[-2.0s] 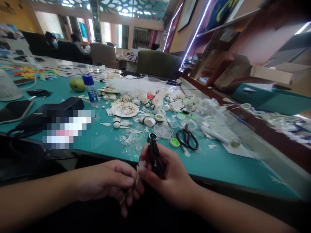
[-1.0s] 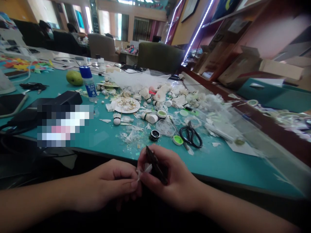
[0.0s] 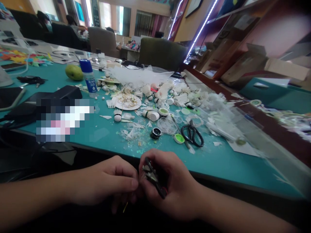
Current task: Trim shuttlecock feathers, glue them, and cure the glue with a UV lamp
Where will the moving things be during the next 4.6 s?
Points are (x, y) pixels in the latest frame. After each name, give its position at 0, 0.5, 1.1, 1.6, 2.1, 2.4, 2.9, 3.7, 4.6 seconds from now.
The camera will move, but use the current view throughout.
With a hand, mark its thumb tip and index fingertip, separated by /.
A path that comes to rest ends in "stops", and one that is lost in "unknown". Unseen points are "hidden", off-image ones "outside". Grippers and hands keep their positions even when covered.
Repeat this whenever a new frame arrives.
white feather on a gold pin: (146, 175) (147, 175) (148, 167) (146, 147) (153, 156) (151, 161) (148, 157) (148, 160) (149, 163)
red-handled pliers: (154, 177) (156, 175) (159, 162) (177, 143) (160, 146) (157, 150) (156, 149) (155, 155) (154, 156)
left hand: (143, 185)/(138, 199) (143, 190)/(131, 206) (140, 175)/(131, 191) (136, 157)/(134, 172) (140, 156)/(135, 169) (138, 161)/(132, 173) (135, 159)/(129, 170) (136, 164)/(125, 177) (136, 166)/(131, 182)
right hand: (141, 185)/(141, 175) (142, 184)/(143, 175) (141, 173)/(146, 167) (163, 146)/(164, 132) (155, 155)/(152, 140) (155, 156)/(149, 144) (154, 155)/(149, 141) (157, 158)/(152, 154) (155, 162)/(150, 154)

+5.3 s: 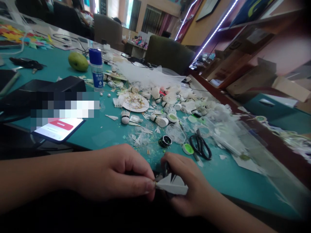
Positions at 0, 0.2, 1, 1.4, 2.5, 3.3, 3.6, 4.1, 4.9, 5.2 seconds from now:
white feather on a gold pin: (172, 185) (170, 184) (167, 178) (166, 177) (166, 181) (169, 177) (167, 170) (170, 169) (171, 178) (173, 177)
red-handled pliers: (166, 173) (166, 173) (166, 183) (166, 184) (165, 184) (167, 183) (168, 180) (170, 180) (168, 176) (169, 176)
left hand: (157, 189)/(148, 209) (153, 186)/(143, 205) (150, 184)/(140, 198) (151, 182)/(140, 196) (151, 181)/(142, 200) (162, 178)/(141, 197) (158, 177)/(143, 191) (156, 165)/(151, 185) (156, 175)/(146, 192) (157, 175)/(148, 193)
right hand: (164, 183)/(165, 176) (163, 183)/(165, 180) (163, 184)/(163, 179) (160, 182)/(163, 179) (152, 185)/(163, 181) (159, 182)/(163, 177) (157, 178)/(164, 177) (162, 174)/(166, 171) (161, 179)/(165, 171) (163, 179)/(165, 173)

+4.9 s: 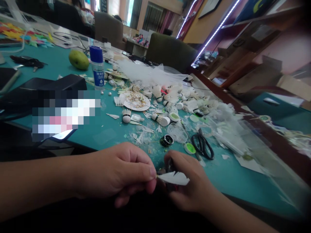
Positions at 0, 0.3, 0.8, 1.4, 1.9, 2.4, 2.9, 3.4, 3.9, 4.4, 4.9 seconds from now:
white feather on a gold pin: (174, 178) (176, 178) (176, 176) (176, 174) (174, 171) (177, 182) (174, 167) (170, 170) (173, 175) (168, 172) (170, 183)
left hand: (158, 175)/(148, 192) (159, 175)/(150, 194) (161, 176)/(153, 195) (162, 171)/(154, 196) (162, 168)/(154, 193) (165, 180)/(156, 203) (160, 165)/(149, 195) (155, 167)/(144, 190) (154, 173)/(153, 195) (149, 172)/(145, 195) (151, 177)/(155, 199)
right hand: (163, 178)/(167, 171) (165, 178)/(167, 173) (162, 181)/(166, 175) (163, 180)/(167, 176) (161, 178)/(165, 172) (169, 178)/(168, 175) (162, 176)/(162, 166) (164, 178)/(162, 169) (167, 178)/(160, 159) (166, 175)/(159, 161) (170, 178)/(159, 159)

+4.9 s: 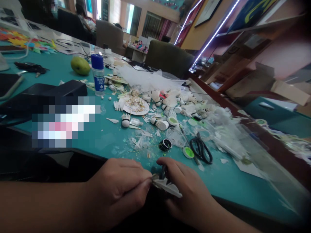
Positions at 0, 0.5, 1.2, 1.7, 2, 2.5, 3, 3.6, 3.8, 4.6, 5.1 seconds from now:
white feather on a gold pin: (168, 188) (165, 176) (169, 183) (166, 171) (166, 174) (165, 171) (162, 164) (161, 163) (160, 161) (160, 163) (159, 161)
left hand: (149, 182)/(154, 204) (148, 174)/(138, 203) (156, 183)/(146, 208) (149, 171)/(145, 194) (148, 174)/(150, 192) (147, 172)/(145, 193) (146, 166)/(143, 187) (146, 163)/(138, 184) (146, 163)/(141, 184) (145, 164)/(146, 178) (145, 162)/(138, 181)
right hand: (168, 183)/(158, 163) (166, 178)/(158, 158) (168, 180)/(159, 163) (163, 179)/(158, 159) (162, 179)/(158, 158) (162, 178)/(158, 157) (160, 177)/(157, 157) (161, 176)/(157, 154) (160, 175)/(158, 153) (163, 172)/(158, 152) (159, 175)/(156, 154)

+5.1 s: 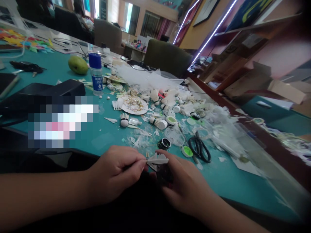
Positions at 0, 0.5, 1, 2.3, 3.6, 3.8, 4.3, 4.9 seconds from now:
white feather on a gold pin: (157, 160) (161, 167) (157, 161) (153, 151) (155, 158) (155, 158) (153, 156) (154, 155)
left hand: (144, 161)/(137, 181) (153, 168)/(142, 190) (146, 172)/(150, 174) (151, 163)/(149, 180) (148, 165)/(142, 183) (147, 162)/(141, 182) (142, 166)/(143, 173) (144, 165)/(140, 178)
right hand: (158, 174)/(155, 153) (160, 178)/(154, 155) (157, 177)/(154, 163) (167, 181)/(155, 169) (165, 175)/(163, 174) (165, 174)/(161, 171) (164, 176)/(166, 176) (164, 178)/(161, 171)

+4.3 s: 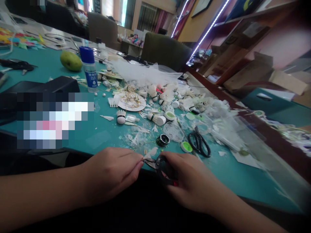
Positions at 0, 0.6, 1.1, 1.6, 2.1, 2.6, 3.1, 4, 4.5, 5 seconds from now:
white feather on a gold pin: (151, 153) (151, 152) (152, 154) (154, 158) (154, 158) (153, 160) (153, 147) (148, 146) (154, 157) (159, 179)
red-handled pliers: (165, 170) (165, 170) (165, 171) (166, 175) (167, 175) (167, 177) (174, 165) (202, 132) (203, 132) (218, 141)
left hand: (139, 164)/(141, 171) (141, 163)/(137, 177) (141, 166)/(136, 182) (143, 169)/(136, 186) (142, 167)/(135, 184) (143, 168)/(141, 185) (148, 153)/(146, 173) (149, 159)/(140, 178) (149, 169)/(138, 186) (149, 188)/(142, 205)
right hand: (163, 173)/(164, 172) (163, 175)/(159, 168) (162, 172)/(159, 170) (161, 178)/(159, 177) (158, 182)/(162, 180) (161, 185)/(159, 184) (161, 170)/(168, 170) (192, 124)/(199, 116) (193, 125)/(189, 120) (158, 185)/(153, 183)

